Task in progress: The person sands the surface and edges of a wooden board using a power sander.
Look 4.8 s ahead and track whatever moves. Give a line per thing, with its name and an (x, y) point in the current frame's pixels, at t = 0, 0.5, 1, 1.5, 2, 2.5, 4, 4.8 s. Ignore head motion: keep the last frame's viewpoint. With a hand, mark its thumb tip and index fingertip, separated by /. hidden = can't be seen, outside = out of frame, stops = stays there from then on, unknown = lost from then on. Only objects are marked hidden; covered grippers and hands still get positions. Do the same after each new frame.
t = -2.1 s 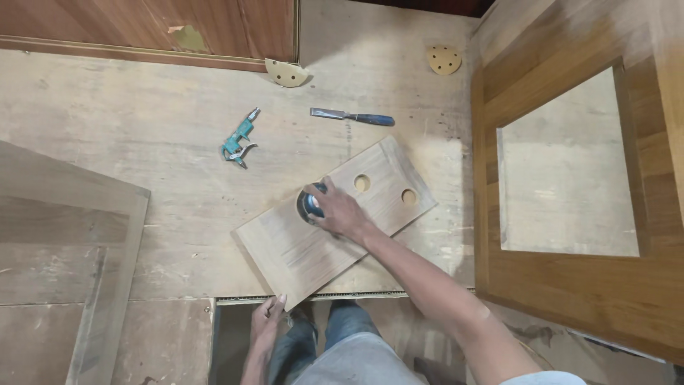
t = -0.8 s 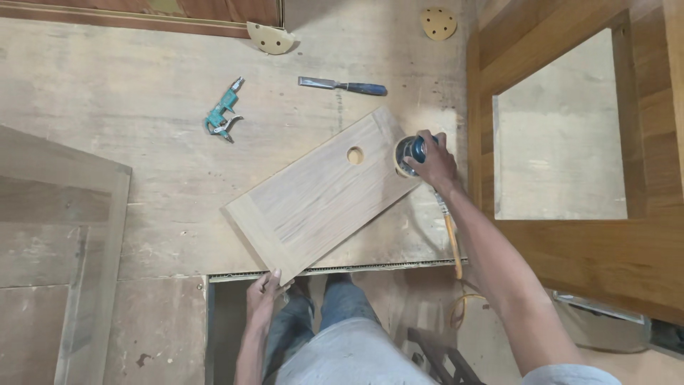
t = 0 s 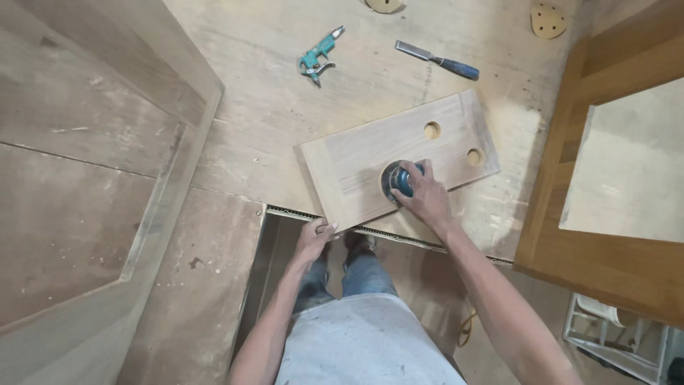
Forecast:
blue pneumatic orbital sander: (401, 181) (336, 212) (314, 159) (338, 139) (388, 119) (321, 144) (490, 121) (452, 163)
left hand: (340, 223)/(340, 224) (302, 215)/(333, 222) (336, 226)/(332, 222) (336, 226)/(331, 226) (337, 224)/(330, 235) (340, 224)/(334, 234) (341, 215)/(337, 229) (342, 220)/(337, 229)
right hand: (395, 194)/(400, 168) (334, 229)/(330, 204) (309, 173)/(309, 146) (330, 149)/(336, 123) (380, 124)/(394, 100) (316, 157)/(315, 130) (484, 121)/(500, 106) (445, 168)/(460, 146)

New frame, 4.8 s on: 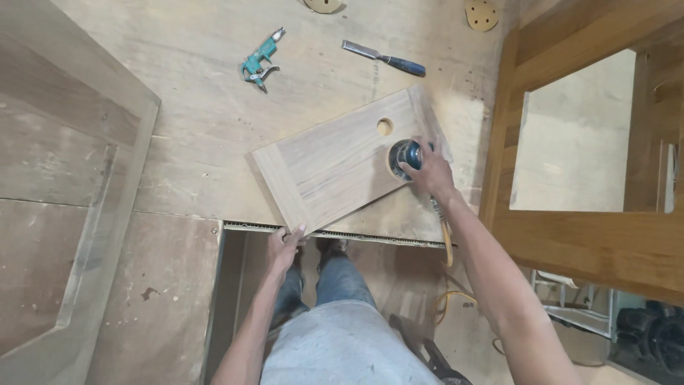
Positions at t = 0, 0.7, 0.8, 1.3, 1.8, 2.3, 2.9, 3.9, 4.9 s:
blue pneumatic orbital sander: (406, 158) (306, 202) (302, 215) (273, 162) (313, 190) (387, 305) (386, 380) outside (423, 367)
light wooden board with two round holes: (351, 160) (348, 160) (348, 160) (348, 160) (348, 160) (349, 159) (401, 200) (424, 252) (476, 282)
left hand: (305, 228)/(301, 237) (301, 253)/(303, 248) (296, 265)/(300, 260) (276, 312)/(271, 318) (269, 253)/(274, 255) (300, 225)/(301, 236) (368, 294)/(363, 293) (374, 322)/(373, 316) (472, 306)/(469, 299)
right hand: (400, 164)/(412, 141) (304, 218)/(300, 194) (300, 232)/(293, 207) (267, 175)/(269, 148) (310, 206)/(308, 179) (382, 316)/(396, 293) outside/(396, 370) outside (429, 367)/(436, 374)

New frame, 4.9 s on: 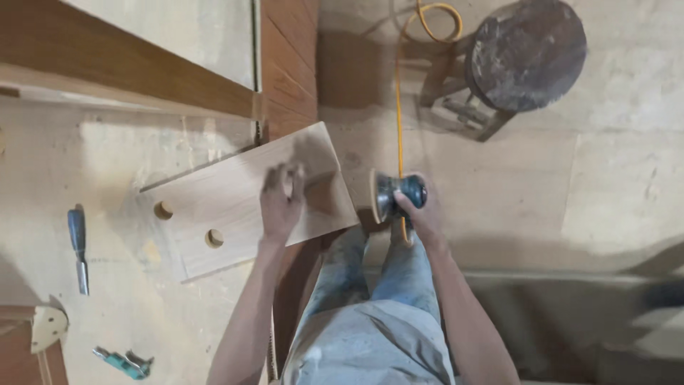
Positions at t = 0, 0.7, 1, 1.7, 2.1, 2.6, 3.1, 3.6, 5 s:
blue pneumatic orbital sander: (397, 195) (366, 232) (357, 231) (350, 203) (348, 204) (358, 238) (338, 164) (350, 219) (353, 253)
light wooden board with two round holes: (251, 201) (241, 217) (246, 215) (248, 214) (247, 214) (246, 212) (249, 214) (244, 208) (239, 208)
left hand: (301, 171)/(297, 167) (293, 150)/(284, 172) (292, 150)/(281, 173) (288, 150)/(280, 171) (286, 149)/(280, 169) (277, 146)/(281, 165) (283, 141)/(278, 162) stops
right hand: (394, 192)/(410, 170) (365, 232)/(374, 214) (358, 231)/(364, 215) (343, 217)/(355, 189) (339, 216)/(351, 189) (353, 253)/(360, 222) (331, 182)/(341, 152) (346, 238)/(354, 209) (347, 270)/(356, 241)

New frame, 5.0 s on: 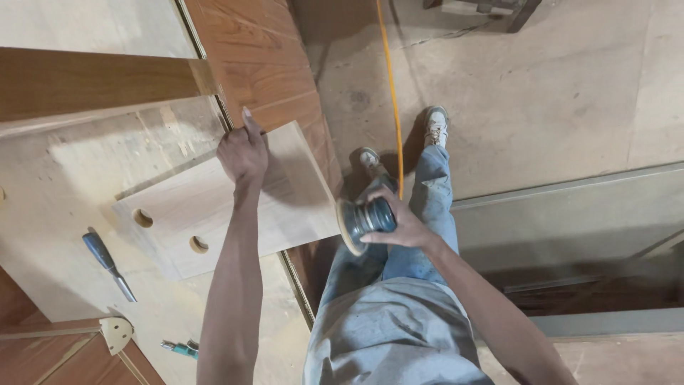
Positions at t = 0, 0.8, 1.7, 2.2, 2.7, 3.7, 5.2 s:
blue pneumatic orbital sander: (366, 220) (443, 237) (430, 242) (421, 239) (404, 235) (419, 234) (420, 203)
light wooden board with two round holes: (230, 200) (215, 223) (170, 265) (180, 305) (181, 288) (221, 240) (141, 379)
left hand: (250, 113)/(254, 139) (318, 176)/(265, 140) (253, 201)/(230, 178) (225, 301)/(217, 277) (170, 265)/(185, 266) (279, 207)/(275, 217) outside
right hand: (363, 241)/(367, 206) (434, 250)/(451, 216) (419, 255)/(436, 221) (410, 252)/(424, 216) (395, 248)/(408, 211) (415, 247)/(425, 211) (412, 213)/(414, 180)

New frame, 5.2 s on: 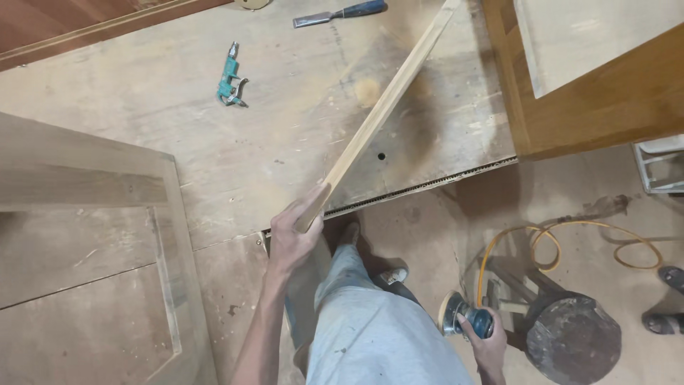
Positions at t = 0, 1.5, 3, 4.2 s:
blue pneumatic orbital sander: (466, 319) (435, 309) (512, 221) (469, 233)
light wooden board with two round holes: (376, 115) (427, 180) (451, 188) (448, 179)
left hand: (320, 216)/(323, 185) (405, 229)/(444, 219) (461, 199)/(481, 176) (454, 205)/(480, 179)
right hand: (462, 315)/(477, 310) (429, 309)/(454, 309) (504, 221)/(517, 223) (464, 251)/(478, 235)

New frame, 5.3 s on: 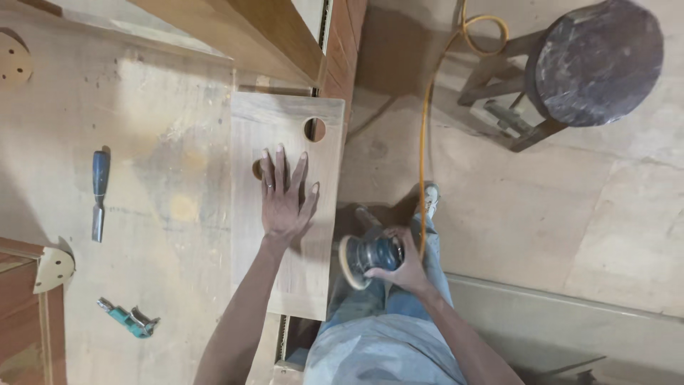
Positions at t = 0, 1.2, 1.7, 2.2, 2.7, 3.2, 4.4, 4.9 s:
blue pneumatic orbital sander: (370, 258) (411, 237) (399, 127) (113, 159) (138, 261) (173, 383) outside outside
light wooden board with two round holes: (285, 203) (169, 245) (191, 254) (183, 275) (162, 318) (168, 286) (168, 278) (173, 272)
left hand: (318, 187)/(305, 155) (199, 319)/(177, 294) (200, 366)/(188, 361) (214, 358)/(189, 357) (204, 366)/(181, 364) (222, 349)/(203, 345) (213, 356)/(202, 352) (211, 356)/(193, 358)
right hand: (367, 275)/(388, 230) (407, 258)/(417, 211) (413, 139)/(425, 79) (122, 173)/(56, 125) (153, 279)/(104, 236) outside/(155, 376) outside outside

